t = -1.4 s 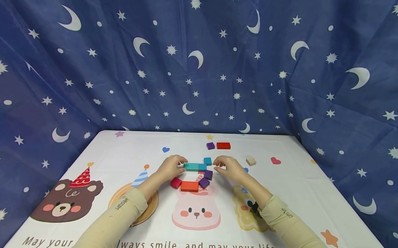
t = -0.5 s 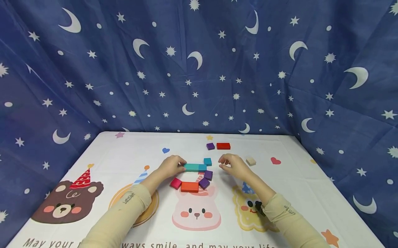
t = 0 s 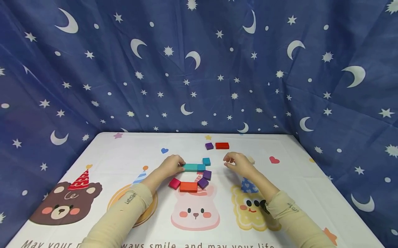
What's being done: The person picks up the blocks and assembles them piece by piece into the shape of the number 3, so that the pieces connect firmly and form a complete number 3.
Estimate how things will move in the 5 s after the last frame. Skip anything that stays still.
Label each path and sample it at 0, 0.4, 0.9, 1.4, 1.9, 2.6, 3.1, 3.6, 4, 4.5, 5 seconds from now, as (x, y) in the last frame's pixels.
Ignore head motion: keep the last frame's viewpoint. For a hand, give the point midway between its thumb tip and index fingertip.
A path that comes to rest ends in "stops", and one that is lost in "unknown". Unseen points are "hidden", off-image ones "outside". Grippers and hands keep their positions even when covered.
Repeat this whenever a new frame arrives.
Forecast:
right hand: (224, 163) (229, 162) (238, 158) (246, 156) (249, 160) (248, 161) (242, 158) (233, 156) (225, 153) (217, 152) (213, 151)

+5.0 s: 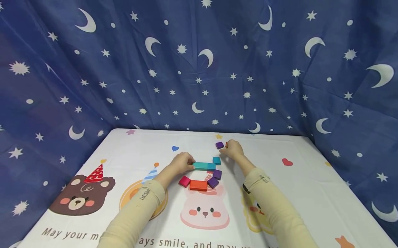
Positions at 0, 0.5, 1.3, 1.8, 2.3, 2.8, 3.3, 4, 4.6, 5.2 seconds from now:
small natural wood block: hidden (224, 154) (226, 153) (224, 153) (220, 153) (215, 152) stops
right hand: (224, 151) (226, 152) (227, 153) (226, 153) (222, 152) (217, 152) stops

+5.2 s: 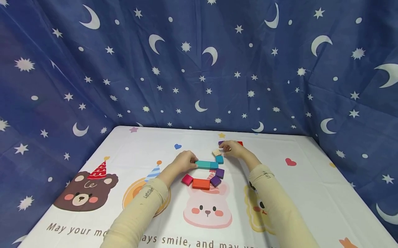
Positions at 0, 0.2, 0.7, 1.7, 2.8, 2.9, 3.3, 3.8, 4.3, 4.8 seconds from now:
small purple block: (221, 143) (221, 143) (221, 143) (221, 143) (221, 143) (221, 143) (223, 143) (223, 145) (220, 144) (210, 142)
left hand: (197, 164) (197, 164) (197, 163) (197, 161) (219, 135) (220, 136) (225, 141) (221, 147) (217, 143) (209, 142)
right hand: (220, 152) (222, 152) (222, 153) (241, 144) (240, 142) (239, 142) (237, 143) (236, 145) stops

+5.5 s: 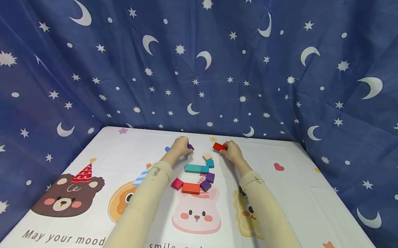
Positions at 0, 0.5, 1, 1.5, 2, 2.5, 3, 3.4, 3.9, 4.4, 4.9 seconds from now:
red rectangular block: (220, 147) (215, 146) (203, 146) (196, 151) stops
small purple block: (190, 147) (182, 149) (178, 149) (175, 152) (176, 152) (179, 152) (183, 150) stops
left hand: (189, 148) (182, 150) (177, 151) (174, 153) (175, 154) (177, 154) (182, 152) (183, 150) stops
right hand: (222, 149) (217, 148) (204, 147) (197, 151) stops

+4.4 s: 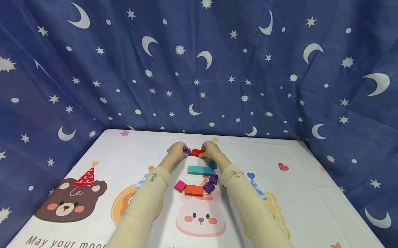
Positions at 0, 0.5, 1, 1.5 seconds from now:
right hand: (200, 154) (200, 153) (200, 150) (205, 147)

